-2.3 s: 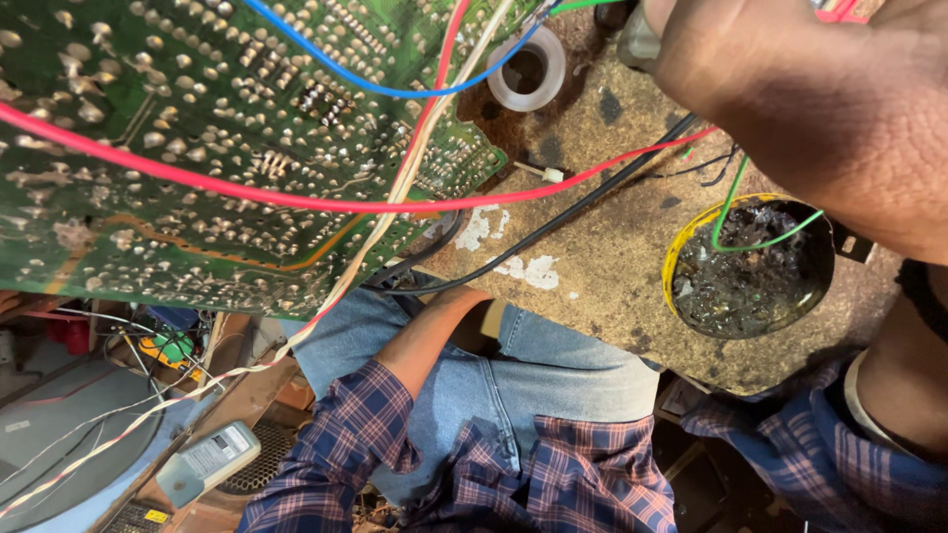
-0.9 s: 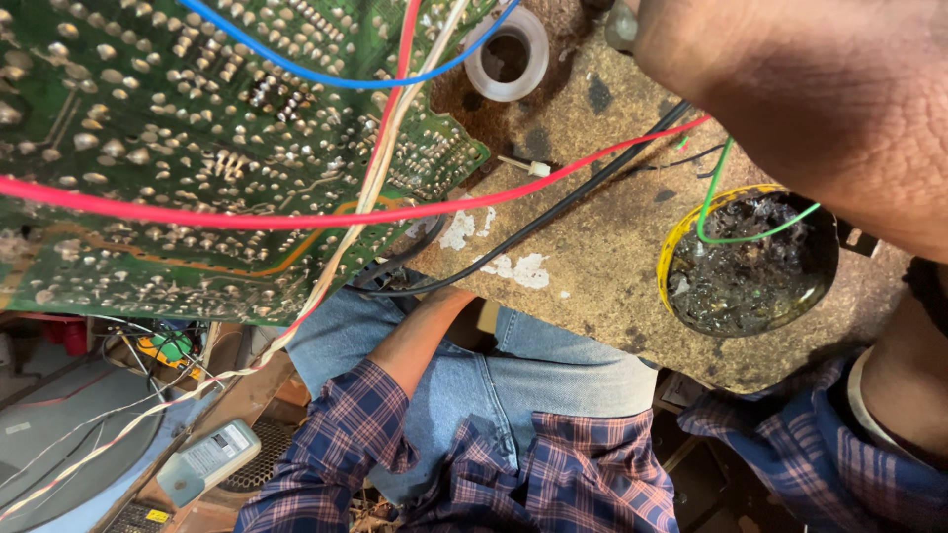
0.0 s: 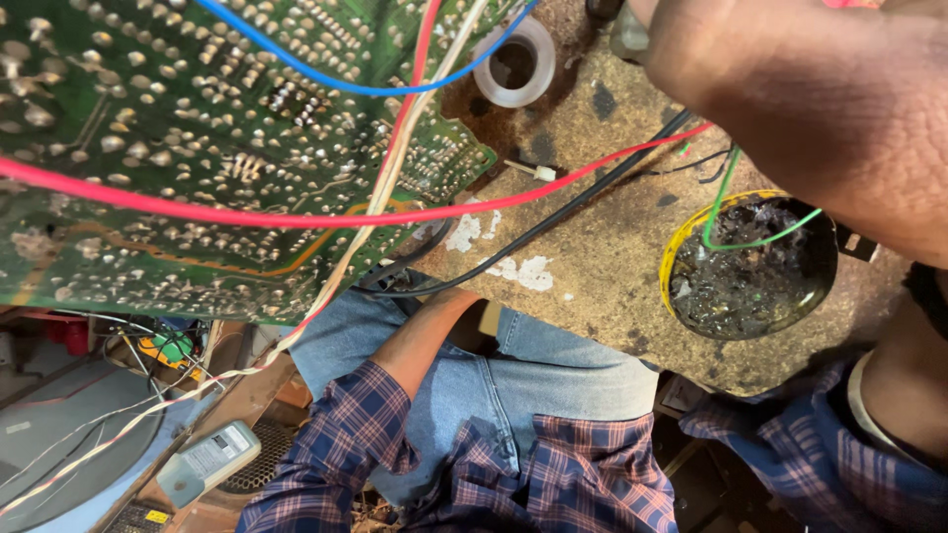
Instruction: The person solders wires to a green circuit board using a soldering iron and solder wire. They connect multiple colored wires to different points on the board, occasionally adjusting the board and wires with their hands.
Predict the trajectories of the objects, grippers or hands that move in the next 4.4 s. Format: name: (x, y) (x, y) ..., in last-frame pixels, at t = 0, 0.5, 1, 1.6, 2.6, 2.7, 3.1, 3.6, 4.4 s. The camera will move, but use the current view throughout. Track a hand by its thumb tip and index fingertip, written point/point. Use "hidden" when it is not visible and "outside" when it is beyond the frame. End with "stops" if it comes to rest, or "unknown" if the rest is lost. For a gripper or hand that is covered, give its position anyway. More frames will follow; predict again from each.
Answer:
green wire: (717, 204) (813, 212) (804, 119) outside hidden hidden hidden hidden hidden
left hand: (525, 255)/(515, 217) (524, 259)/(516, 227) (548, 253)/(546, 221) (532, 255)/(534, 252) (533, 257)/(535, 246) (531, 258)/(535, 251) (531, 257)/(520, 266) (531, 261)/(518, 271) (533, 253)/(528, 261)
right hand: (679, 106)/outside (707, 58)/outside unknown

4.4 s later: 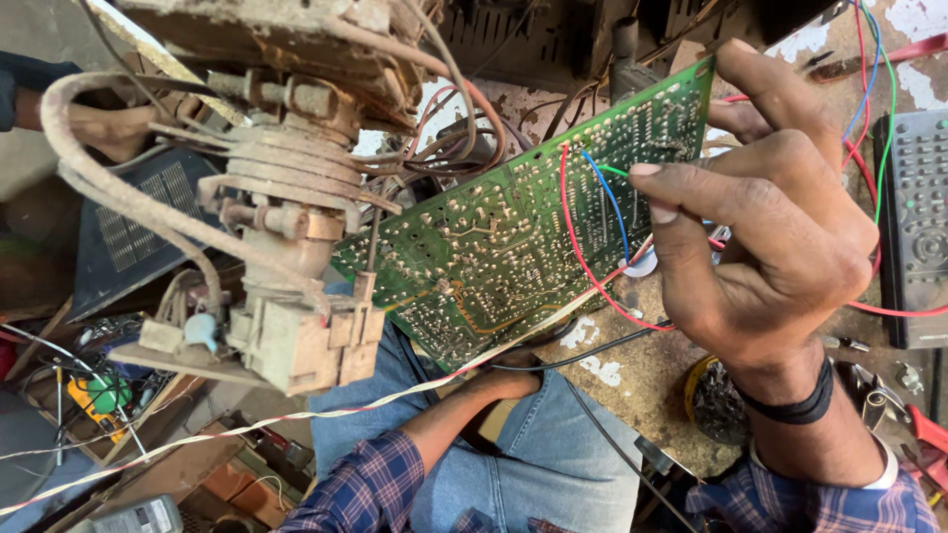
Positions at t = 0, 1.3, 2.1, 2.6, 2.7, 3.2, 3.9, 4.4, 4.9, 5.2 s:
green wire: (615, 170) (602, 170) (578, 184) (588, 160) (589, 154) (592, 128) (574, 127) (575, 126) (610, 121) (601, 120)
left hand: (528, 373)/(522, 381) (538, 378)/(541, 374) (537, 384)/(544, 368) (537, 381)/(539, 369) (537, 379)/(539, 369) (534, 379)/(536, 378) (535, 380)/(533, 381) (535, 379)/(532, 381) (533, 377)/(540, 361) (550, 370)/(548, 336)
right hand: (664, 172)/(646, 163) (662, 194)/(643, 171) (630, 198)/(608, 182) (636, 168)/(621, 160) (642, 164)/(626, 158) (643, 140)/(628, 126) (632, 156)/(610, 127) (635, 157)/(615, 124) (664, 147)/(650, 117) (658, 147)/(641, 112)

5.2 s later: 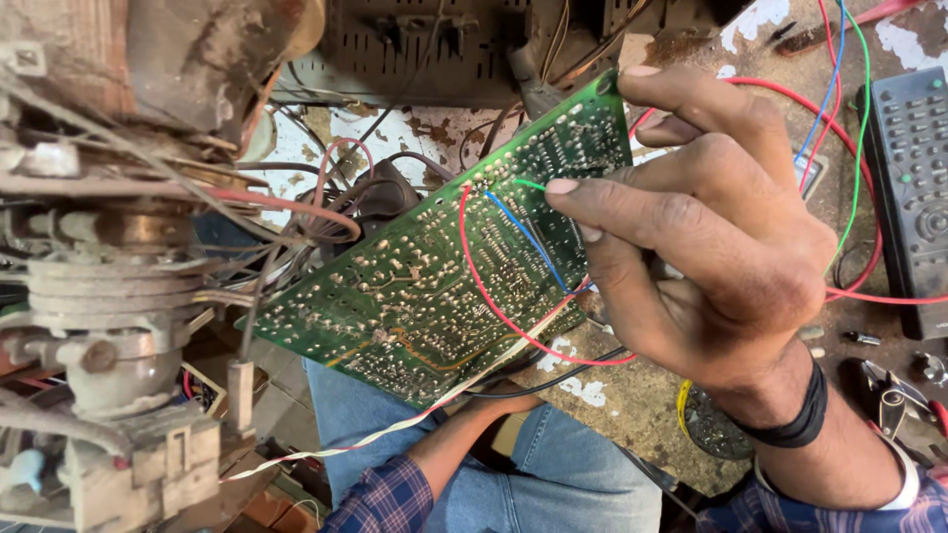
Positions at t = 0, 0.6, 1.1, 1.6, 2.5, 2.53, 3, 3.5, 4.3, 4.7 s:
green wire: (530, 185) (529, 168) (530, 176) (518, 178) (548, 151) (547, 151) (551, 148) (561, 164) (576, 157) (648, 140)
left hand: (558, 381)/(556, 345) (558, 379)/(558, 350) (555, 382)/(555, 353) (557, 379)/(559, 353) (552, 380)/(557, 357) (553, 380)/(557, 357) (553, 384)/(555, 360) (550, 386)/(549, 364) (552, 388)/(552, 370) (565, 385)/(570, 357)
right hand: (600, 206)/(567, 180) (603, 204)/(567, 172) (600, 205)/(564, 178) (591, 216)/(553, 182) (605, 178)/(590, 160) (602, 175)/(589, 159) (611, 178)/(591, 151) (635, 196)/(603, 163) (648, 185)/(619, 166) (718, 177)/(686, 135)

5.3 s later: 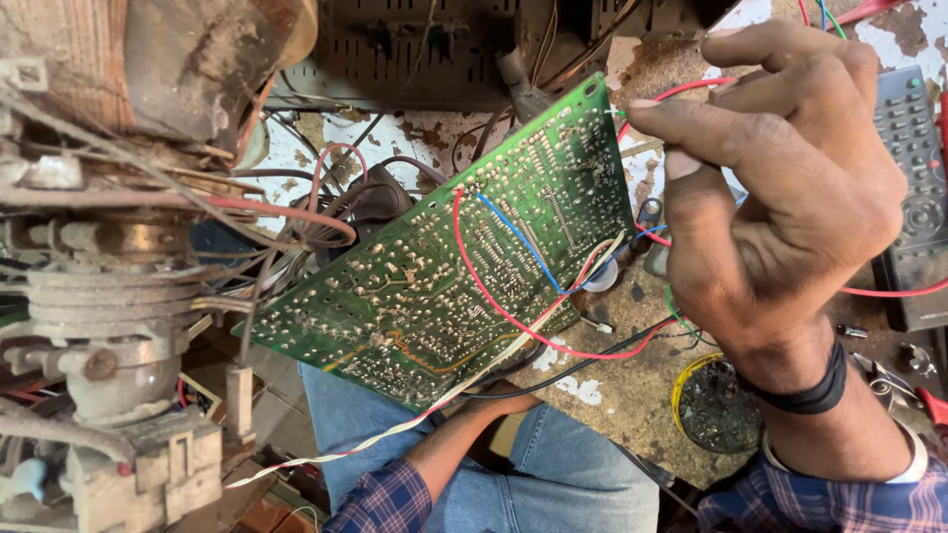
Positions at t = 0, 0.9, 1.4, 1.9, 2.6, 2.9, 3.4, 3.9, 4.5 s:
green wire: (671, 303) (644, 300) (843, 96) (795, 73) (591, 200) (582, 174) (576, 146) (546, 144) (559, 145)
left hand: (558, 380)/(553, 344) (550, 375)/(554, 349) (538, 386)/(541, 378) (542, 380)/(551, 364) (507, 315)/(513, 311) (514, 314)/(510, 309) (527, 314)/(532, 310) stops
right hand: (691, 157)/(659, 119) (655, 160)/(616, 123) (659, 175)/(607, 119) (636, 151)/(592, 98) (624, 232)/(615, 209) (599, 220)/(590, 199) (596, 206)/(585, 185) (594, 205)/(582, 181) (607, 197)/(595, 170)

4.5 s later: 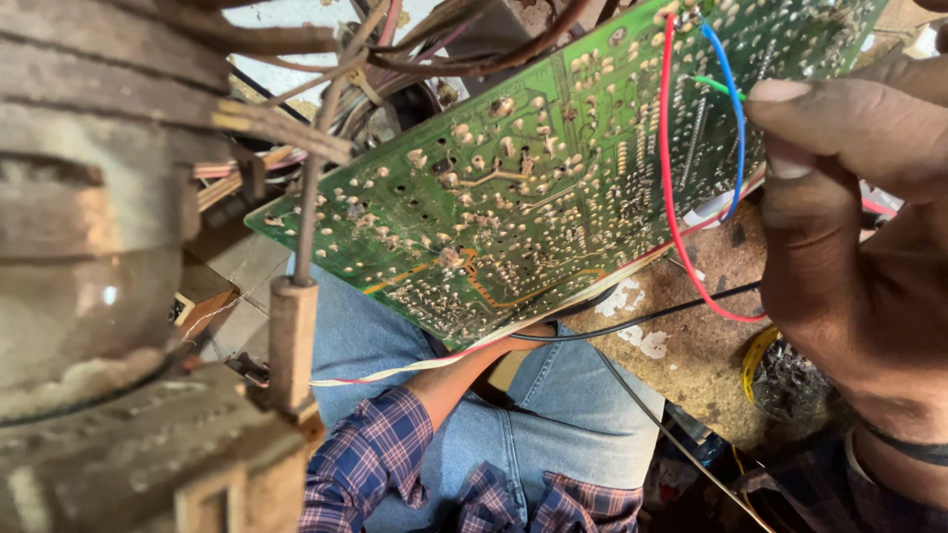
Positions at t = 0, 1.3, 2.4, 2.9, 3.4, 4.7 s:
green wire: (720, 87) (727, 94) (744, 103) (777, 180) (744, 200) (744, 229)
left hand: (520, 279)/(529, 282) (517, 275)/(532, 276) (522, 283)/(532, 283) (511, 261)/(539, 252) (503, 257)/(531, 248) (506, 254)/(531, 245)
right hand: (786, 182)/(783, 136) (806, 172)/(793, 133) (798, 194)/(795, 150) (840, 211)/(838, 203) (799, 245)/(791, 203) (797, 278)/(788, 234)

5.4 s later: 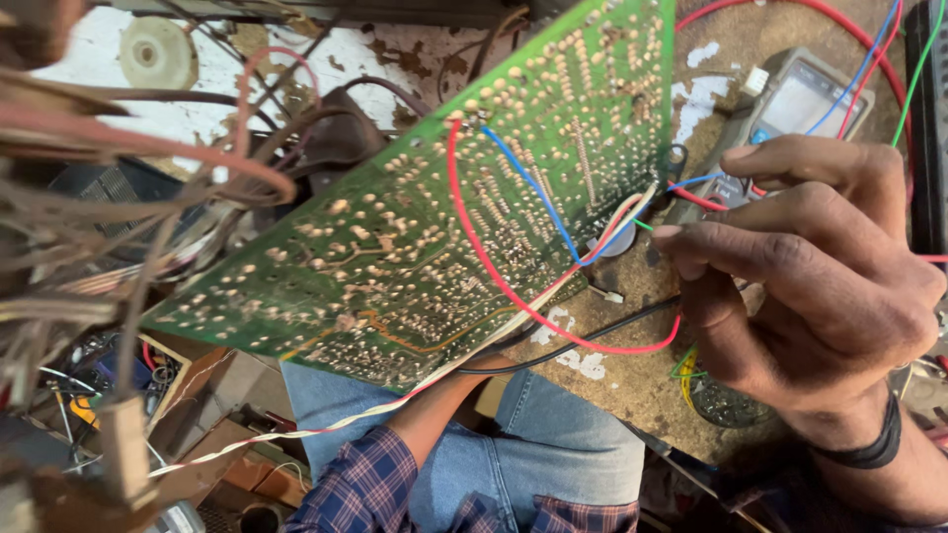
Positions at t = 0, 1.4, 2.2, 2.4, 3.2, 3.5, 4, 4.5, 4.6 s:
green wire: (644, 227) (595, 159) (561, 173) (561, 180) (591, 205) (615, 179) (587, 173) (618, 176) (616, 178)
left hand: (492, 274)/(514, 263) (486, 288)/(505, 283) (490, 286)/(507, 281) (491, 289)/(507, 285) (510, 323)/(508, 311) (506, 316)/(502, 303) (512, 300)/(508, 286) (545, 406)/(539, 393) (523, 425)/(519, 408)
right hand: (698, 255)/(676, 225) (665, 176)/(626, 163) (629, 189)/(590, 177) (639, 205)/(594, 188) (651, 238)/(622, 215) (687, 229)/(669, 193) (669, 194)/(633, 176) (696, 181)/(667, 194) (700, 182)/(672, 201)

